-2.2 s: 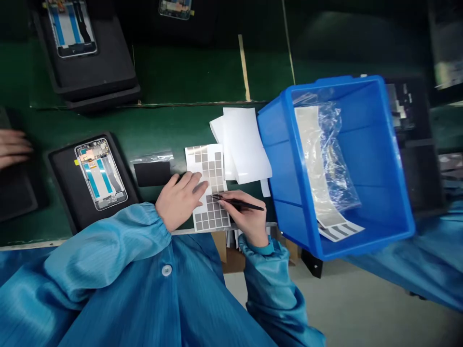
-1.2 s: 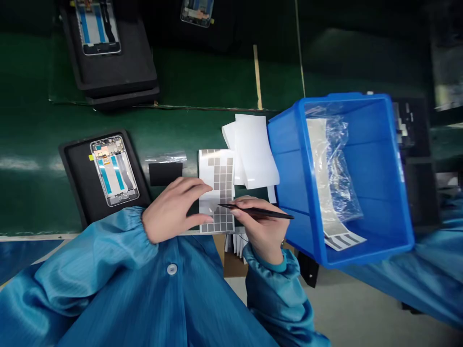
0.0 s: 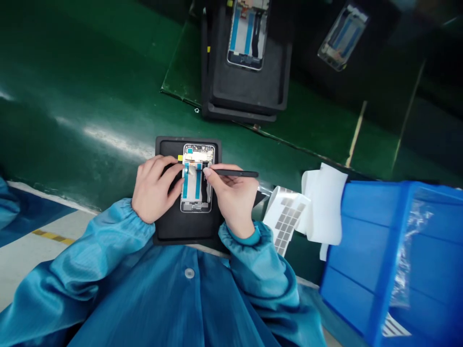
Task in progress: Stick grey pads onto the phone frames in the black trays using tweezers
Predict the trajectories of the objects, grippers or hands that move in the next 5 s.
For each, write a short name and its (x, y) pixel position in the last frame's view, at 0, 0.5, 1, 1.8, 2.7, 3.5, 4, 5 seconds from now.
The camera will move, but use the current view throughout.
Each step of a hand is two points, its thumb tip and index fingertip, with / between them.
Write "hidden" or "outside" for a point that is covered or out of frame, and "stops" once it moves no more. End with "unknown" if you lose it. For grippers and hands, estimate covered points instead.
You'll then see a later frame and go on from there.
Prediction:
black tweezers: (231, 173) (229, 167) (229, 167) (245, 192) (304, 241) (340, 268) (330, 253) (348, 239)
black tray with phone frame: (189, 190) (189, 190) (189, 190) (188, 191) (79, 130) stops
black tray with phone frame: (250, 52) (250, 52) (250, 52) (250, 52) (250, 52) (220, 73) (185, 196) (203, 202)
black tray with phone frame: (242, 112) (242, 112) (242, 112) (242, 112) (242, 112) (203, 136) (189, 214) (196, 205)
black tray with phone frame: (239, 119) (239, 119) (239, 119) (239, 119) (239, 119) (205, 145) (190, 222) (200, 220)
small clear bag with black sheet: (262, 193) (262, 193) (262, 193) (262, 193) (262, 193) (262, 193) (262, 193) (263, 207)
left hand: (180, 178)/(183, 167) (181, 178)/(185, 166) (181, 179)/(185, 166) (185, 184)/(194, 173) unknown
right hand: (204, 170)/(211, 168) (204, 165)/(208, 163) (203, 165)/(208, 164) (218, 186)/(223, 183) (276, 232)/(275, 226) (318, 259)/(312, 252) (308, 244)/(305, 239) (324, 229)/(318, 221)

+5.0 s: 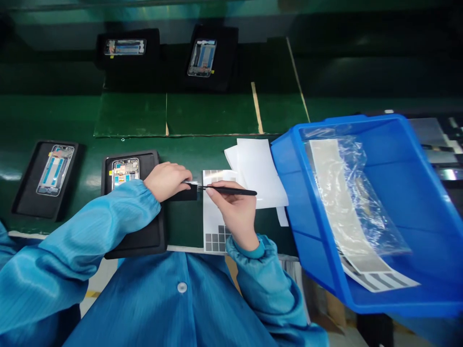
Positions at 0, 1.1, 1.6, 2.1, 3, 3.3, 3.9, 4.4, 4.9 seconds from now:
black tweezers: (230, 190) (221, 194) (170, 173) (137, 164) (135, 164) (135, 164) (145, 165) (248, 208) (248, 212)
small clear bag with black sheet: (187, 191) (189, 191) (178, 167) stops
left hand: (187, 186)/(188, 183) (190, 185)/(187, 185) (125, 200)/(124, 190) (137, 216)/(131, 212) (117, 191)/(116, 183) (117, 191)/(116, 183) (116, 193)/(123, 179) (183, 192)/(185, 191) (211, 201)/(223, 195)
right hand: (207, 188)/(211, 185) (199, 188)/(204, 185) (150, 176)/(158, 173) (121, 169)/(128, 168) (119, 171)/(126, 171) (118, 171)/(125, 171) (130, 169)/(136, 166) (227, 203)/(234, 200) (231, 207)/(233, 203)

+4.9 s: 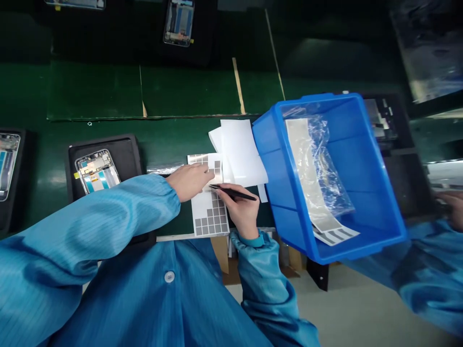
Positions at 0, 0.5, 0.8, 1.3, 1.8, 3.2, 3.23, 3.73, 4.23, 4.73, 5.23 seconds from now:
black tweezers: (234, 193) (235, 193) (235, 195) (241, 196) (196, 190) (112, 164) (112, 163) (113, 164) (115, 164) (123, 165) (160, 180)
black tray with phone frame: (109, 183) (109, 183) (109, 183) (109, 183) (109, 183) (109, 183) (109, 183) (109, 183) (109, 183) (109, 183) (109, 195)
small grey pad: hidden (213, 187) (211, 188) (203, 187) (153, 185) (91, 175) (90, 175) (92, 175) (94, 175) (95, 173) (97, 171)
left hand: (198, 186)/(209, 179) (197, 186)/(211, 179) (197, 184)/(211, 178) (197, 181)/(205, 175) (142, 183)/(144, 189) (84, 194)/(85, 183) (84, 194)/(86, 183) (85, 194)/(86, 183) (89, 193)/(91, 179) (92, 193)/(97, 174) (88, 195)/(86, 179)
right hand: (218, 190)/(220, 186) (219, 190)/(221, 186) (220, 191)/(223, 188) (212, 192)/(221, 188) (172, 190)/(181, 183) (94, 172)/(102, 170) (94, 172)/(102, 170) (95, 172)/(102, 170) (97, 172)/(104, 171) (106, 170)/(112, 165) (142, 183)/(150, 176)

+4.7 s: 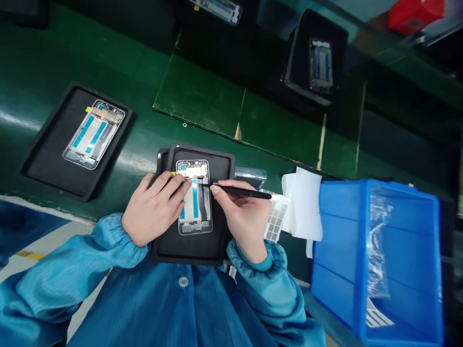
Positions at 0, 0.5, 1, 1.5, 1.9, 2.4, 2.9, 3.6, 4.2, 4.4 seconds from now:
black tweezers: (239, 191) (261, 217) (281, 230) (302, 238) (329, 243) (331, 228) (328, 227) (273, 198) (217, 200) (217, 200)
black tray with phone frame: (195, 204) (195, 206) (166, 191) (124, 159) (122, 155) stops
small clear bag with black sheet: (250, 180) (250, 180) (250, 180) (250, 180) (248, 183) (258, 200) (252, 198) (245, 164) stops
left hand: (183, 199)/(190, 181) (176, 199)/(179, 182) (128, 172)/(126, 157) (138, 147)/(126, 133) (257, 183)/(258, 176) (274, 197)/(267, 197) (270, 197)/(265, 197) (183, 179)/(186, 171) (172, 202)/(177, 190) (172, 202)/(178, 190)
right hand: (213, 186)/(218, 183) (236, 209)/(243, 205) (257, 221)/(263, 216) (276, 228)/(277, 223) (300, 229)/(302, 225) (303, 215)/(308, 212) (301, 215)/(305, 211) (246, 193)/(249, 190) (194, 194)/(198, 194) (194, 194)/(198, 194)

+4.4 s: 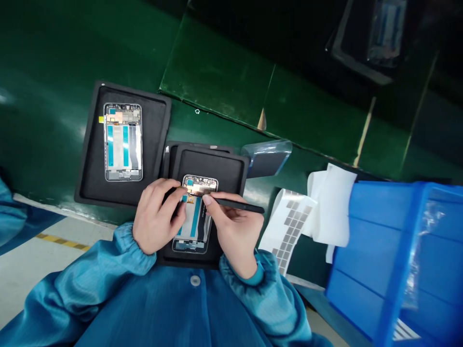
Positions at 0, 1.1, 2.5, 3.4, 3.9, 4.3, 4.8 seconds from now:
black tweezers: (234, 204) (232, 204) (326, 286) (362, 310) (299, 270) (274, 256) (244, 217)
small grey pad: hidden hidden (296, 262) (299, 276) (242, 253) (222, 241) (199, 207)
left hand: (181, 203)/(187, 190) (185, 208)/(193, 194) (282, 249)/(288, 243) (294, 272)/(289, 271) (236, 245)/(235, 251) (212, 232)/(215, 234) (194, 247)/(193, 242)
right hand: (206, 196)/(211, 195) (206, 197)/(211, 194) (300, 271)/(305, 270) (311, 284)/(335, 292) (261, 258)/(274, 258) (239, 245)/(249, 244) (213, 208)/(219, 206)

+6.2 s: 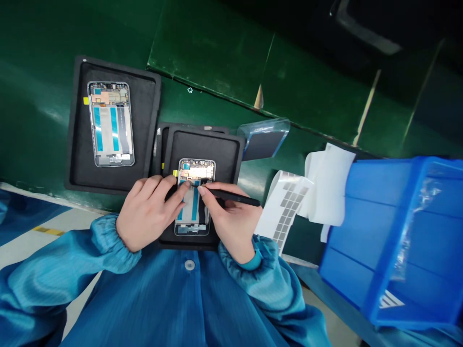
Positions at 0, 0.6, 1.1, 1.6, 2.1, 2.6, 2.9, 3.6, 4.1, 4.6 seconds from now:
black tweezers: (230, 196) (250, 211) (276, 224) (310, 239) (374, 262) (397, 240) (391, 237) (386, 232) (280, 186) (211, 159)
black tray with phone frame: (200, 188) (200, 188) (200, 203) (116, 124) hidden hidden hidden hidden hidden hidden
small clear bag with black sheet: (263, 140) (263, 140) (263, 140) (263, 140) (268, 139) (287, 191) (283, 190) (268, 176) (257, 155) (257, 155)
left hand: (180, 202)/(187, 183) (178, 202)/(184, 189) (154, 185)/(147, 167) (61, 105)/(30, 75) (271, 137)/(272, 126) (307, 189)/(297, 191) (302, 189)/(292, 190) (275, 174)/(273, 165) (185, 177)/(187, 168) (163, 184)/(165, 172)
right hand: (202, 188)/(205, 185) (221, 201)/(228, 198) (247, 214)/(258, 209) (279, 226)/(287, 222) (336, 244)/(351, 243) (351, 218)/(374, 219) (344, 215)/(367, 215) (335, 208)/(350, 207) (246, 182)/(253, 176) (185, 163)/(190, 161)

